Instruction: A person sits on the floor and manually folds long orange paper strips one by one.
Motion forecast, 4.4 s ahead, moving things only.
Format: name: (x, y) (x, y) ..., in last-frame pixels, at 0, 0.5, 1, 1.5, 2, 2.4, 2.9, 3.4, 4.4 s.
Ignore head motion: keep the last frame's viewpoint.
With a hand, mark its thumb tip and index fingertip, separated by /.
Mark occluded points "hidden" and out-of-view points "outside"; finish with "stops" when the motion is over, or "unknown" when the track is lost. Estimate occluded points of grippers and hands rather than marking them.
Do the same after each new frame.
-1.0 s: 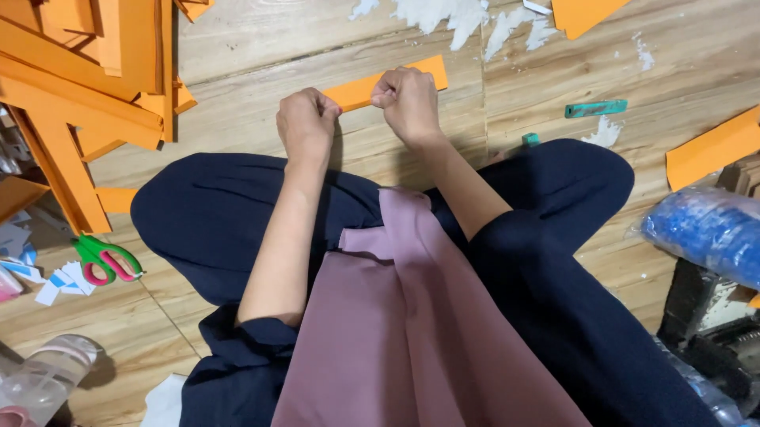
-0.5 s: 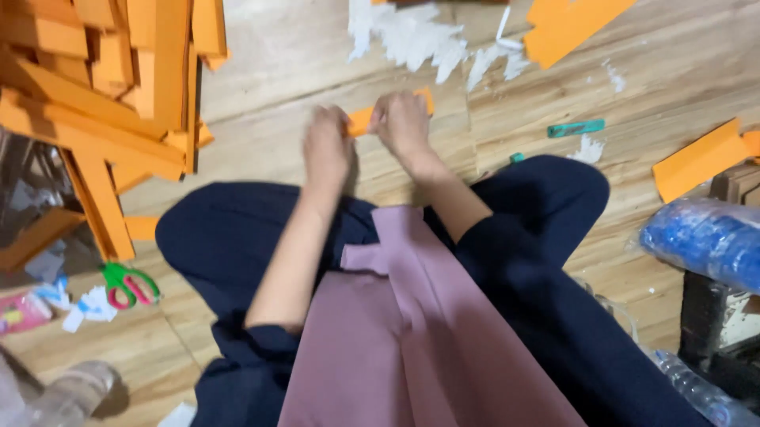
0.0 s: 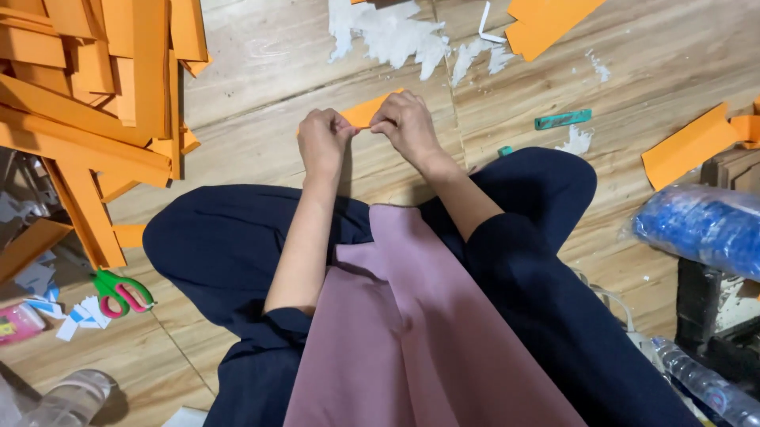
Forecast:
orange paper strip: (355, 116) (352, 118) (356, 116) (360, 118) (352, 104) (339, 105) stops
small flat green tool: (563, 119) (563, 119) (563, 119) (563, 119) (563, 119) (563, 119) (563, 119) (549, 100) (353, 82)
left hand: (354, 130)/(346, 131) (358, 126)/(352, 125) (363, 125)/(357, 126) (368, 127)/(351, 124) (362, 122)/(359, 122) (344, 113)/(334, 66) (365, 116)/(354, 70) (369, 144)/(344, 70) (356, 161)/(324, 66)
right hand: (369, 128)/(374, 125) (368, 121)/(374, 119) (383, 118)/(389, 116) (403, 109)/(408, 108) (386, 124)/(388, 122) (353, 139)/(357, 151) (374, 136)/(386, 131) (547, 111)/(551, 97) (354, 93)/(351, 81)

